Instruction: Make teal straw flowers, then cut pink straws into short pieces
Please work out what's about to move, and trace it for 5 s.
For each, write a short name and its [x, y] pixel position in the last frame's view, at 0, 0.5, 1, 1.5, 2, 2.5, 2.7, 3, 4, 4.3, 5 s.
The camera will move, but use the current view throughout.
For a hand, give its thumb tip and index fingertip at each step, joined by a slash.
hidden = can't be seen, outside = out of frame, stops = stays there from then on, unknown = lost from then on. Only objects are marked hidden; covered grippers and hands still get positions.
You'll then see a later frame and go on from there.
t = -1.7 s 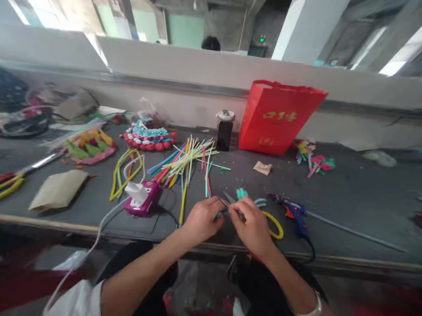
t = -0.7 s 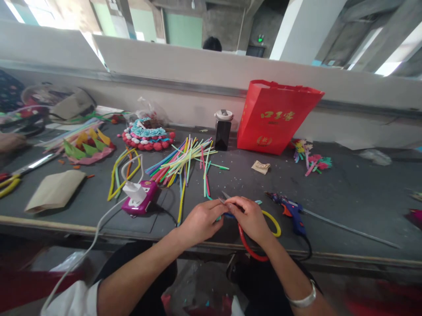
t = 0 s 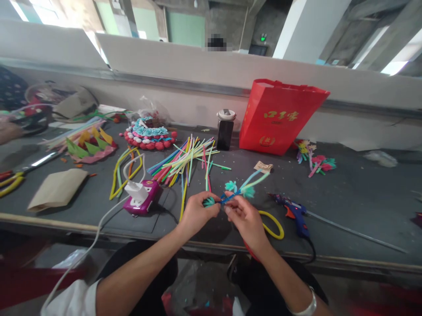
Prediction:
teal straw flower sprig with blue-wrapped stem: [234, 195] [239, 203] [237, 203] [236, 203] [234, 204] [233, 200] [232, 199] [230, 196] [237, 203] [236, 203] [231, 200]
left hand: [221, 206]/[220, 203] [218, 210]/[221, 208] [220, 211]/[224, 213] [216, 211]/[225, 211] [221, 211]/[226, 216] [220, 210]/[228, 209] [217, 205]/[222, 203] [217, 206]/[222, 203] [219, 208]/[224, 210] [217, 213]/[224, 214] [229, 211]/[228, 194]
right hand: [227, 207]/[225, 194] [225, 213]/[220, 213] [228, 213]/[225, 218] [230, 207]/[226, 209] [230, 203]/[227, 204] [234, 201]/[234, 189] [229, 207]/[228, 207] [229, 205]/[227, 199] [226, 212]/[223, 217] [227, 208]/[224, 210] [236, 197]/[233, 197]

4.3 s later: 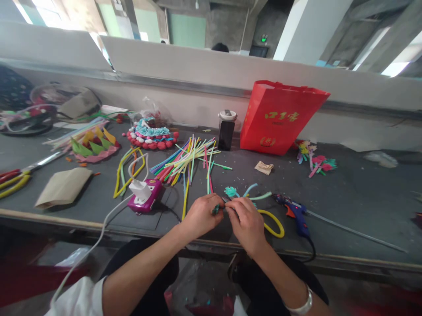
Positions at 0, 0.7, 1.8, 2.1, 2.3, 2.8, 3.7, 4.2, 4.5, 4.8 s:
teal straw flower sprig with blue-wrapped stem: [237, 202] [232, 198] [237, 216] [233, 210] [228, 205] [227, 208] [229, 215] stops
left hand: [218, 211]/[225, 212] [231, 209]/[229, 193] [229, 200]/[227, 199] [226, 192]/[225, 193] [223, 191]/[222, 191] [224, 192]/[216, 203] [227, 197]/[224, 203] [228, 198]/[225, 202] [229, 201]/[226, 205] [229, 202]/[226, 206]
right hand: [229, 206]/[225, 209] [238, 195]/[234, 195] [227, 200]/[227, 206] [228, 194]/[223, 195] [227, 199]/[226, 198] [228, 202]/[225, 200] [227, 200]/[228, 207] [229, 199]/[230, 207] stops

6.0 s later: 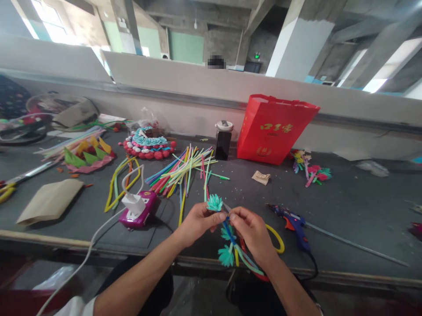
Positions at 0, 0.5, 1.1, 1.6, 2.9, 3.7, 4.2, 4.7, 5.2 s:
teal straw flower sprig with blue-wrapped stem: [229, 231] [230, 233] [228, 230] [228, 231] [227, 229] [227, 228] [226, 234] [236, 241] [233, 233]
right hand: [230, 215]/[229, 223] [229, 216]/[230, 225] [234, 218]/[228, 217] [234, 218]/[229, 221] [225, 220]/[222, 216] [221, 222]/[221, 222] [225, 219]/[223, 221] [228, 223]/[231, 229] [227, 217]/[229, 225]

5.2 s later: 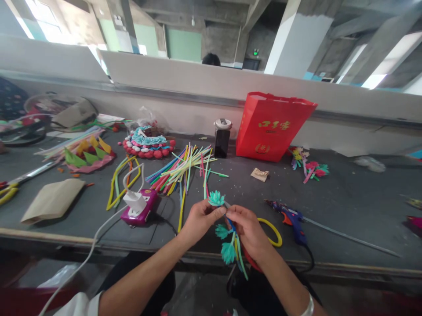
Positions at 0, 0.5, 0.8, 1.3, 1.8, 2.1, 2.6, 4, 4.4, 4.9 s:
teal straw flower sprig with blue-wrapped stem: [231, 228] [228, 228] [228, 232] [223, 221] [223, 225] [222, 229] [222, 224] [197, 205] [198, 207] [209, 225]
scissors with red and yellow handles: [252, 230] [252, 230] [252, 230] [252, 230] [252, 230] [252, 230] [252, 230] [248, 231] [248, 230] [250, 207]
left hand: [227, 209]/[225, 213] [225, 210]/[222, 213] [227, 215]/[224, 215] [220, 202]/[214, 209] [221, 207]/[216, 212] [223, 208]/[218, 215] [221, 208]/[216, 210] [193, 185]/[197, 190] [199, 188]/[203, 190] [220, 204]/[219, 207]
right hand: [226, 213]/[228, 220] [224, 213]/[225, 220] [225, 218]/[223, 220] [223, 213]/[223, 213] [224, 214]/[222, 218] [226, 215]/[222, 221] [222, 213]/[221, 219] [251, 239]/[251, 222] [254, 236]/[252, 223] [238, 217]/[242, 196]

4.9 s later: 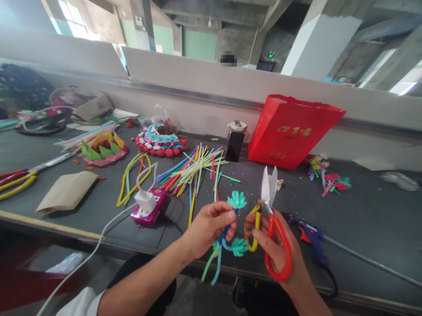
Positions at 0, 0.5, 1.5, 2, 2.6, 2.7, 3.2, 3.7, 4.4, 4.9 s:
teal straw flower sprig with blue-wrapped stem: [224, 235] [231, 241] [232, 244] [237, 244] [214, 216] [215, 218] [223, 222] [233, 230] [239, 233] [240, 235]
scissors with red and yellow handles: [269, 219] [262, 218] [265, 222] [273, 222] [251, 237] [248, 240] [250, 241] [254, 251] [257, 256] [261, 256]
left hand: [238, 214]/[235, 216] [250, 228]/[245, 226] [251, 235]/[252, 243] [250, 238]/[250, 239] [220, 202]/[221, 202] [222, 204]/[222, 206] [229, 211]/[227, 214] [237, 215]/[233, 217] [244, 217]/[240, 220] [248, 216]/[243, 220]
right hand: [256, 229]/[259, 206] [247, 218]/[252, 205] [249, 219]/[255, 207] [257, 216]/[263, 206] [241, 238]/[244, 219] [238, 242]/[241, 220] [246, 246]/[242, 219] [251, 253]/[244, 228] [252, 259]/[244, 235] [250, 257]/[244, 253]

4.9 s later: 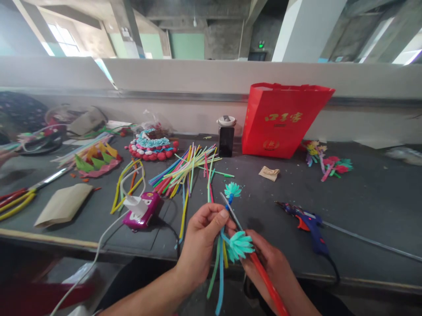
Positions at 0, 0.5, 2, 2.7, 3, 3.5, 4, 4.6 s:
teal straw flower sprig with blue-wrapped stem: [224, 231] [223, 228] [226, 235] [219, 218] [221, 217] [238, 225] [236, 222] [226, 218]
scissors with red and yellow handles: [250, 250] [251, 248] [253, 250] [273, 232] [270, 237] [278, 234] stops
left hand: [230, 211]/[227, 215] [231, 212]/[227, 213] [232, 214]/[230, 218] [218, 202]/[220, 195] [221, 204]/[219, 198] [238, 212]/[234, 205] [231, 202]/[241, 206] [226, 200]/[228, 206]
right hand: [239, 252]/[234, 249] [239, 250]/[234, 241] [238, 247]/[233, 245] [267, 236]/[262, 218] [262, 234]/[253, 217] [253, 222]/[252, 221] [251, 219]/[250, 218] [239, 215]/[237, 218]

